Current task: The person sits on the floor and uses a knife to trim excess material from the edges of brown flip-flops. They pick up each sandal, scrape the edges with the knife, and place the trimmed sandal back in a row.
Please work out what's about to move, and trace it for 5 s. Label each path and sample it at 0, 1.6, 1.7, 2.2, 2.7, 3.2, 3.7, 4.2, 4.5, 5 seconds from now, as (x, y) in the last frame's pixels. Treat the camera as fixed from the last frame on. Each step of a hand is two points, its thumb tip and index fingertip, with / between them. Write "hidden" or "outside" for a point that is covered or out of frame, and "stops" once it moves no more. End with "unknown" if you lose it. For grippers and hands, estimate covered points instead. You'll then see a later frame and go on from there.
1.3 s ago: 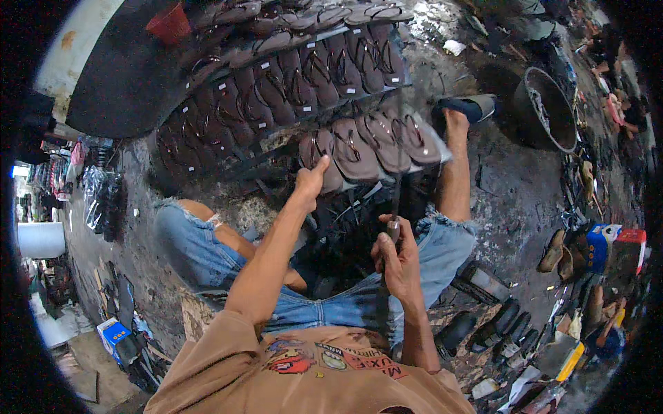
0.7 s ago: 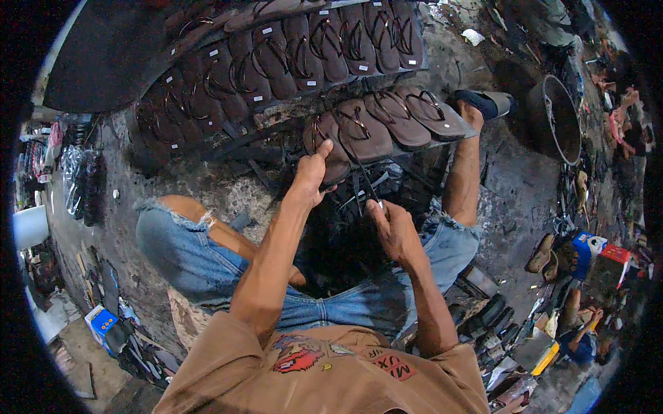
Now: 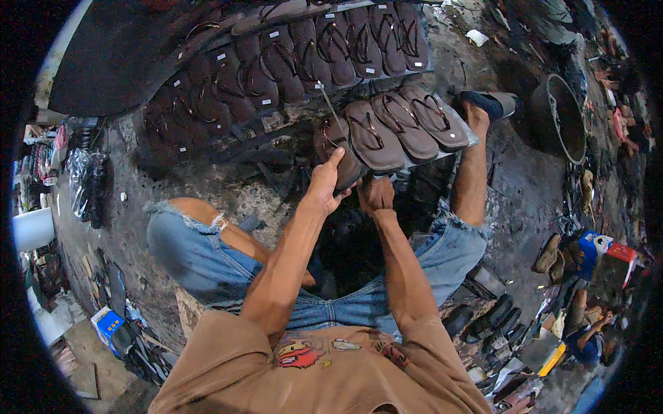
long knife: (342, 129) (431, 117) (455, 115) (410, 290) (325, 221) (327, 266) (296, 313) (439, 279) (362, 289) (301, 197)
brown flip-flop: (336, 150) (322, 225) (332, 227) (302, 328) (303, 325) (284, 366) (310, 378) (283, 227) (286, 246) (292, 244)
brown flip-flop: (373, 137) (406, 179) stops
brown flip-flop: (406, 127) (430, 158) stops
brown flip-flop: (439, 118) (461, 150) stops
left hand: (340, 147)/(349, 162) (319, 281)/(315, 257) (332, 289)/(320, 257) (278, 261)/(292, 229) (302, 280)/(301, 245) (295, 369)/(293, 324) (331, 384)/(333, 358) (307, 282)/(314, 243) (321, 285)/(323, 251) (322, 311)/(315, 269)
right hand: (356, 175)/(369, 186) (378, 166)/(361, 175) (394, 172)/(372, 175) (412, 313)/(397, 298) (359, 290)/(363, 282) (406, 337)/(395, 319) (370, 340)/(369, 329) (434, 317)/(413, 292) (382, 341)/(384, 329) (356, 260)/(359, 257)

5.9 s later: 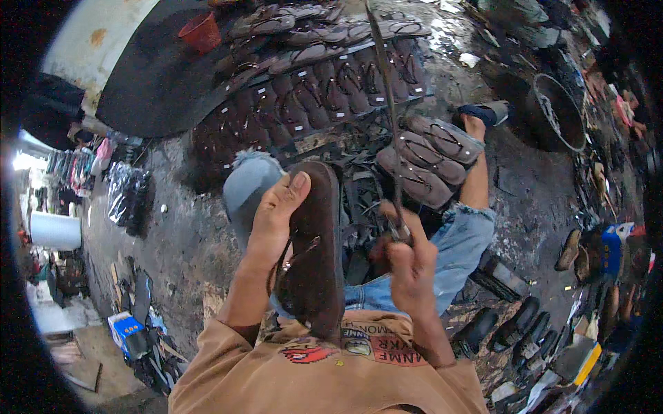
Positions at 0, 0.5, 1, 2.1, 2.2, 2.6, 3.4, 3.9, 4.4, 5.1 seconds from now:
long knife: (394, 135) (319, 181) (367, 240) (390, 246) (380, 235) (336, 218) (470, 258) (394, 196) (363, 169) (362, 173)
brown flip-flop: (314, 248) (318, 267) (321, 262) (327, 182) (326, 189) (320, 203) hidden hidden hidden hidden
brown flip-flop: (414, 178) (414, 178) (414, 178) (414, 178) (414, 178) (414, 178) (403, 165) (352, 165) stops
brown flip-flop: (431, 157) (431, 157) (431, 157) (431, 157) (431, 157) (431, 157) (422, 150) (378, 151) stops
brown flip-flop: (445, 139) (445, 139) (445, 139) (445, 139) (445, 139) (445, 139) (439, 132) (407, 138) (402, 135) (401, 138)
left hand: (301, 180)/(311, 176) (311, 204)/(320, 197) (323, 212)/(323, 202) (340, 202)/(349, 191) (339, 219)/(347, 204) (339, 256)/(341, 231) (425, 171)/(396, 178) (354, 165)/(354, 178) (353, 172)/(354, 182) (347, 178)/(349, 184)
right hand: (383, 241)/(380, 226) (363, 238)/(373, 236) (411, 289)/(418, 288) (409, 296)/(410, 290) (413, 286)/(417, 280) (390, 265)/(396, 263) (482, 252)/(464, 254) (399, 225)/(402, 233) (384, 204)/(402, 214) (365, 171)/(370, 176)

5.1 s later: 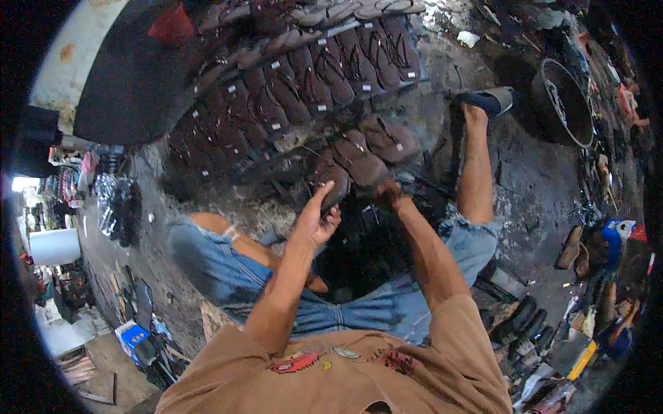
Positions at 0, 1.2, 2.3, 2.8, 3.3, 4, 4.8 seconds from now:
long knife: (347, 174) (409, 271) (443, 143) (378, 275) (341, 250) (341, 88) (346, 283)
brown flip-flop: (330, 178) (294, 303) (207, 52) (281, 214) (288, 243) (290, 270) (314, 313)
brown flip-flop: (358, 157) (416, 220) stops
brown flip-flop: (390, 139) (446, 188) stops
left hand: (329, 183)/(333, 189) (282, 227)/(299, 213) (241, 219)/(249, 184) (293, 224)/(308, 206) (319, 281)/(323, 252) (326, 332)/(326, 299) (291, 250)/(301, 237)
right hand: (350, 173)/(357, 175) (408, 295)/(401, 283) (439, 180)/(422, 184) (391, 327)/(391, 319) (392, 308)/(399, 295) (354, 159)/(348, 162) (380, 332)/(383, 327)

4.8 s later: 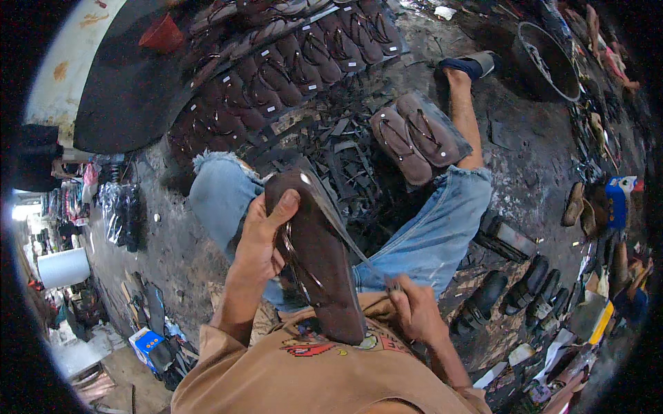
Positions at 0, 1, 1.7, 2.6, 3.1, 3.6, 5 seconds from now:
long knife: (350, 242) (340, 274) (454, 159) (363, 161) (526, 193) (466, 144) (376, 150)
brown flip-flop: (316, 257) (295, 301) (244, 146) (300, 199) hidden hidden hidden
brown flip-flop: (401, 146) (401, 146) (401, 146) (401, 146) (398, 143) (366, 144) (356, 139)
brown flip-flop: (431, 130) (431, 130) (431, 130) (431, 130) (431, 127) (407, 134) (388, 122)
left hand: (289, 193)/(299, 188) (314, 303)/(306, 264) (281, 191)/(274, 155) (325, 254)/(319, 220) (404, 140)/(381, 154) (375, 146)/(365, 155) (359, 137)/(367, 152)
right hand: (390, 290)/(393, 285) (402, 319)/(396, 302) (444, 199)/(427, 202) (378, 202)/(372, 210) (510, 218)/(488, 218) (443, 188)/(437, 189) (388, 168)/(402, 172)

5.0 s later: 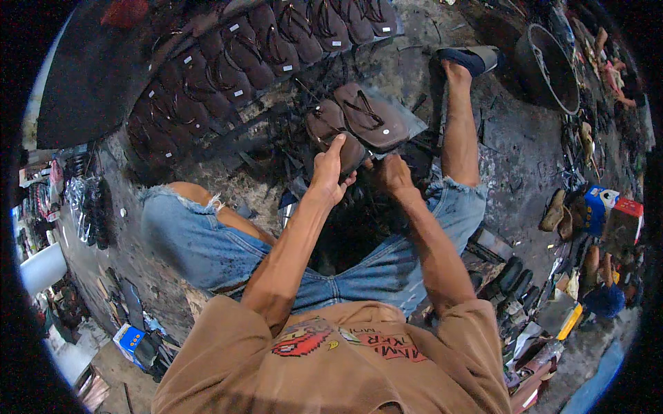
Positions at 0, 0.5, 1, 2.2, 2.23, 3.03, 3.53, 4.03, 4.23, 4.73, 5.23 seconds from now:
long knife: (354, 141) (334, 106) (366, 89) (325, 261) (321, 254) (313, 287) (286, 313) (462, 149) (335, 218) (261, 177) (292, 235)
brown flip-flop: (334, 135) (331, 135) (322, 207) (299, 355) (300, 352) (303, 385) (310, 376) outside (265, 317) (262, 276) (243, 246)
brown flip-flop: (372, 117) (368, 115) (403, 155) stops
left hand: (338, 133)/(345, 150) (338, 133)/(342, 146) (322, 238)/(312, 219) (250, 240)/(257, 217) (254, 238)/(258, 214) (305, 345)/(298, 305) (322, 364)/(312, 331) (252, 288)/(243, 230) (273, 267)/(279, 236) (304, 300)/(300, 265) (273, 294)/(268, 261)
right hand: (366, 162)/(381, 166) (354, 139)/(365, 140) (342, 129)/(336, 135) (367, 315)/(371, 306) (366, 309)/(371, 301) (392, 333)/(385, 315) (364, 334)/(364, 318) (443, 209)/(425, 210) (379, 302)/(376, 285) (325, 246)/(330, 242) (350, 286)/(355, 287)

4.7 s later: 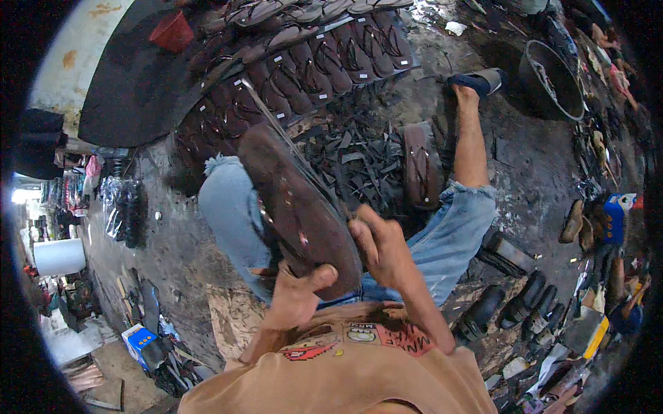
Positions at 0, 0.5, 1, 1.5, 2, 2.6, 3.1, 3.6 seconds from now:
long knife: (306, 164) (324, 225) (307, 85) (344, 192) (307, 199) (364, 185) (346, 210) (481, 212)
brown flip-flop: (301, 212) (288, 208) (296, 226) (288, 267) (288, 264) (273, 163) (288, 188) (263, 38)
left hand: (330, 268)/(330, 242) (301, 269)/(301, 243) (317, 288)/(302, 261) (271, 196)/(291, 195) (287, 211)/(287, 201) (285, 168)/(299, 155) (323, 225)/(318, 199) (283, 72)/(294, 56)
right hand: (354, 225)/(358, 226) (373, 274)/(378, 278) (313, 125)/(302, 142) (391, 268)/(385, 256) (378, 230)/(387, 225) (399, 260)/(394, 246) (400, 265)/(408, 258) (473, 229)/(455, 232)

